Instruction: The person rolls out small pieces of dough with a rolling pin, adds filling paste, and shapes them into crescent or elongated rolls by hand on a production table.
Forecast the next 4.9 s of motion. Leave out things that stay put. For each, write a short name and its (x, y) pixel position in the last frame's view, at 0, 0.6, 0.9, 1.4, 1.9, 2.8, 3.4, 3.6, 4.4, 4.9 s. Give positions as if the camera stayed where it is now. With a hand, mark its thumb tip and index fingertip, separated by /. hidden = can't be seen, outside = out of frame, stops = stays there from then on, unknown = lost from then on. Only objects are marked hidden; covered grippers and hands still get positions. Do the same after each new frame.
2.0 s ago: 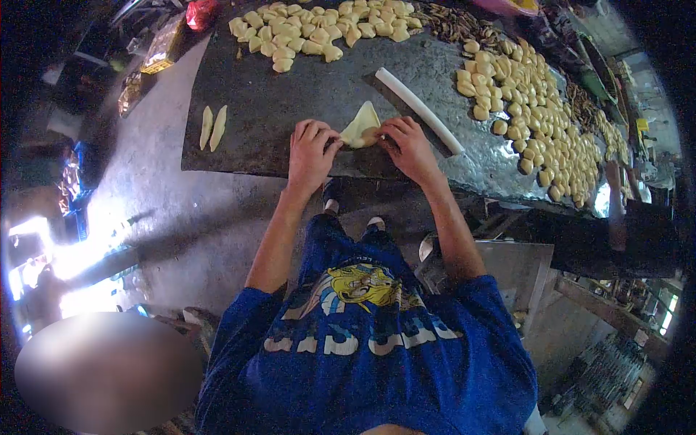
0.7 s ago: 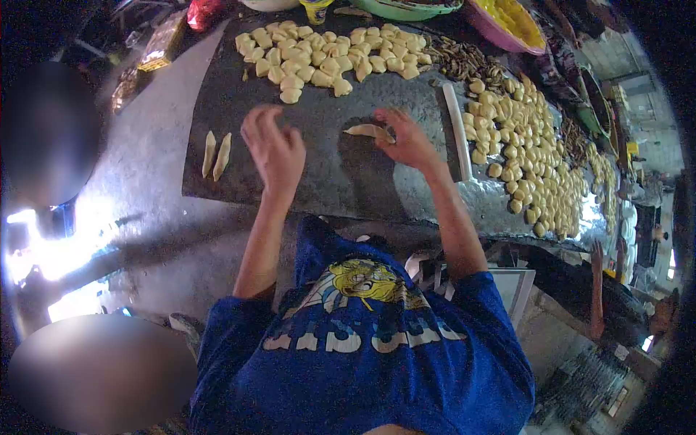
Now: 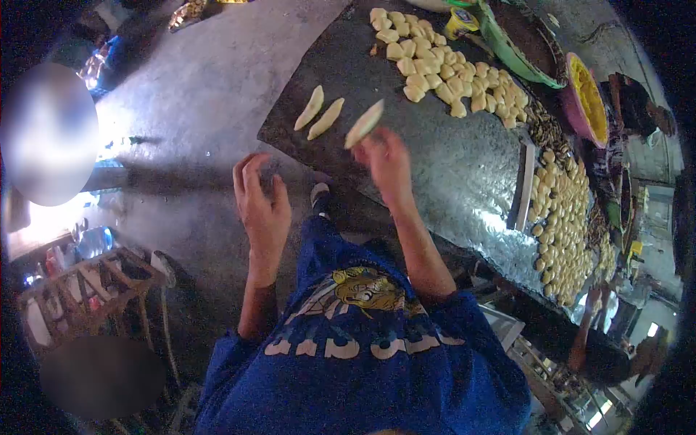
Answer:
pale dough piece: (395, 51) (395, 51) (395, 51) (419, 94) (476, 218) (483, 137) (508, 35) (510, 39) (462, 209) (477, 180)
left hand: (276, 180)/(268, 160) (288, 222)/(315, 202) (93, 195)/(110, 210) (356, 143)/(356, 111) (466, 231)/(479, 216) (506, 149)/(497, 132) (427, 97)/(434, 83) (428, 99)/(434, 87) (460, 216)/(465, 207) (475, 159)/(477, 162)
right hand: (380, 143)/(379, 134) (417, 110)/(424, 106) (389, 52)/(398, 43) (417, 98)/(422, 90) (476, 227)/(477, 218) (538, 151)/(514, 131) (507, 10)/(507, 27) (513, 19)/(508, 29) (472, 216)/(462, 215) (520, 138)/(530, 139)

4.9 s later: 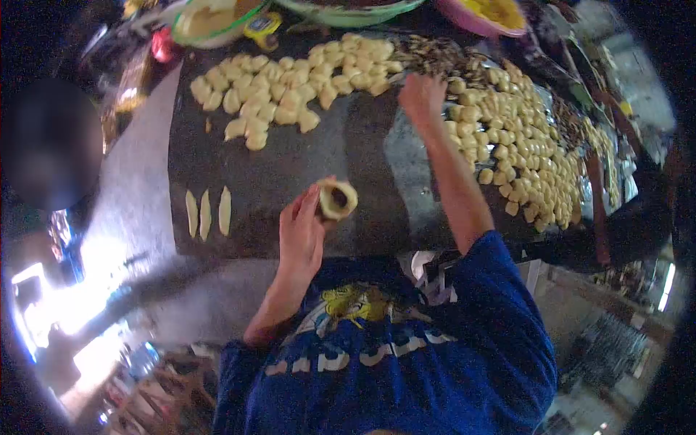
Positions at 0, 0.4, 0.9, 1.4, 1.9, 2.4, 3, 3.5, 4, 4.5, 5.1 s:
white rolling pin: (440, 142) (440, 142) (440, 142) (440, 142) (440, 142) (440, 142) (431, 138) (335, 214) (346, 199) (344, 166) (348, 210)
pale dough piece: (337, 199) (308, 182) (341, 220) (400, 280) (368, 240) (351, 215) (352, 219) (350, 213) stops
brown filling strip: hidden (317, 165) (348, 227) hidden hidden hidden hidden hidden hidden hidden hidden
left hand: (311, 188)/(327, 181) (283, 176)/(299, 171) (331, 222)/(344, 215) (403, 292)/(404, 280) (350, 246)/(356, 235) (329, 224)/(327, 208) (337, 246)/(328, 221) (321, 230)/(319, 202) (327, 183)/(315, 152) (323, 122)/(310, 91) (325, 214)/(311, 188)
right hand: (404, 92)/(417, 85) (328, 165)/(325, 152) (365, 253)/(352, 243) (411, 284)/(408, 274) (390, 239)/(384, 233) (380, 222)/(380, 206) (432, 175)/(439, 160) (379, 226)/(366, 206) (364, 184)/(375, 153) (364, 144)/(367, 116) (385, 233)/(381, 205)

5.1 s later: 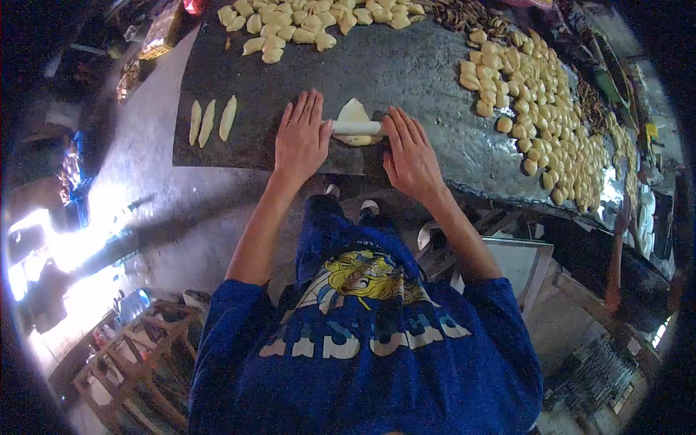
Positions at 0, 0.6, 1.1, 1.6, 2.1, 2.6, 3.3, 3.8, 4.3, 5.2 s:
white rolling pin: (355, 128) (352, 129) (351, 127) (354, 141) (442, 73) stops
pale dough piece: (355, 117) (355, 117) (355, 117) (355, 117) (355, 132) (354, 125) (355, 96) (329, 81) (255, 102) (243, 118)
pale dough piece: (253, 46) (253, 46) (253, 46) (253, 46) (253, 46) (253, 46) (253, 46) (253, 46) (253, 46) (217, 64)
left hand: (328, 123)/(318, 95) (324, 134)/(323, 110) (323, 137)/(322, 106) (331, 161)/(327, 129) (337, 156)/(334, 144) (329, 125)/(320, 107) (284, 58)/(272, 39) (308, 130)/(297, 110) (207, 153)/(201, 149) (219, 122)/(202, 104)
right hand: (391, 151)/(388, 118) (395, 139)/(387, 114) (399, 140)/(384, 118) (413, 149)/(399, 128) (390, 153)/(385, 135) (386, 123)/(390, 109) (376, 84)/(378, 67) (329, 84)/(325, 77) (244, 113)/(247, 109) (220, 64)/(209, 51)

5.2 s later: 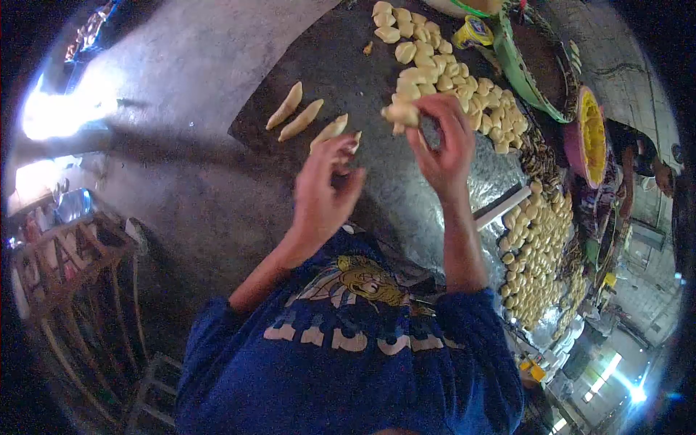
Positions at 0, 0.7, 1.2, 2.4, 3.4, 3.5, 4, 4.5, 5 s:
pale dough piece: (401, 113) (474, 294) (515, 132) (454, 204) (431, 190) (425, 184) (437, 190) (437, 231) (423, 189)
left hand: (355, 168)/(354, 138) (479, 308)/(492, 297) (480, 179)/(477, 131) (443, 191)/(457, 190) (427, 170)/(434, 173) (421, 164)/(427, 168) (432, 175)/(439, 174) (435, 217)/(441, 213) (416, 174)/(423, 170)
right hand: (409, 123)/(415, 102) (472, 293)/(458, 287) (570, 159)/(534, 119) (481, 185)/(462, 188) (528, 157)/(533, 147) (529, 148)/(532, 137) (554, 166)/(551, 162) (549, 182)/(548, 180) (541, 145)/(540, 138)

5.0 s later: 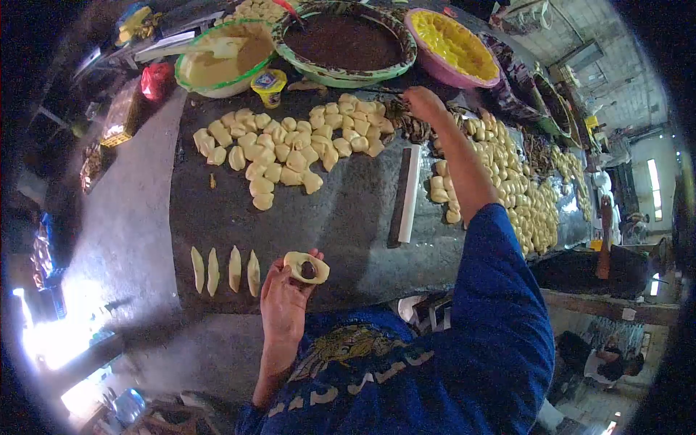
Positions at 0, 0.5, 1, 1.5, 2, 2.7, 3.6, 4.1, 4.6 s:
pale dough piece: (307, 268) (304, 265) (333, 274) (349, 270) (354, 266) (342, 273) (366, 299) (368, 288) (356, 269)
brown filling strip: hidden hidden (429, 143) (375, 270) (364, 277) hidden hidden hidden hidden
left hand: (287, 267)/(293, 255) (283, 265)/(292, 253) (314, 281)/(322, 267) (327, 278)/(337, 263) (342, 277)/(348, 265) (335, 277)/(343, 269) (378, 310)/(368, 300) (358, 299)/(356, 291) (347, 292)/(342, 269)
right hand: (412, 105)/(406, 101) (406, 110)/(405, 110) (429, 137)/(425, 132) (383, 273)/(379, 264) (380, 296)/(372, 295) (357, 282)/(356, 271) (390, 305)/(386, 302) (398, 286)/(393, 285) (378, 287)/(375, 272)

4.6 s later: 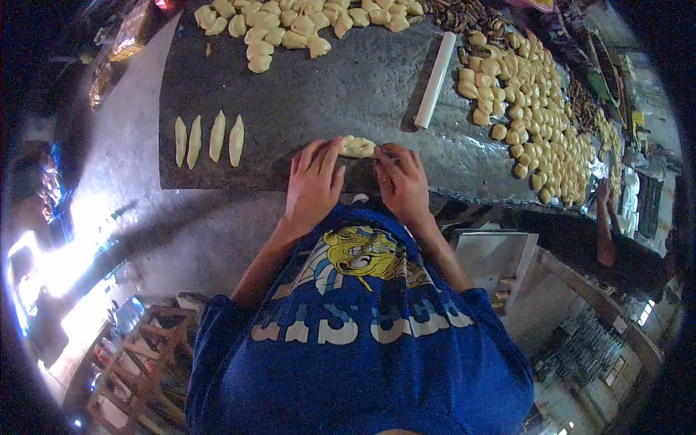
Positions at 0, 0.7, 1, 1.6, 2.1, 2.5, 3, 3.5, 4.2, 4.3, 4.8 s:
white rolling pin: (436, 79) (412, 71) (351, 149) (355, 123) (355, 103) (353, 143) (349, 142) (352, 156) (351, 163) (351, 164) (413, 107)
left hand: (340, 170)/(337, 139) (327, 175)/(325, 143) (317, 160)/(329, 127) (335, 101)/(323, 65) (335, 55)/(322, 22) (321, 138)/(311, 107) (317, 161)/(315, 130) (319, 165)/(321, 139) (317, 174)/(322, 153) (318, 180)/(322, 157) (335, 182)/(332, 165)
right hand: (380, 170)/(378, 150) (424, 118)/(431, 98) (391, 163)/(379, 138) (377, 107)/(396, 79) (388, 117)/(381, 88) (391, 165)/(391, 133) (400, 157)/(390, 134) (398, 175)/(388, 154) (396, 179)/(387, 157) (397, 178)/(386, 158) (449, 141)/(453, 123)

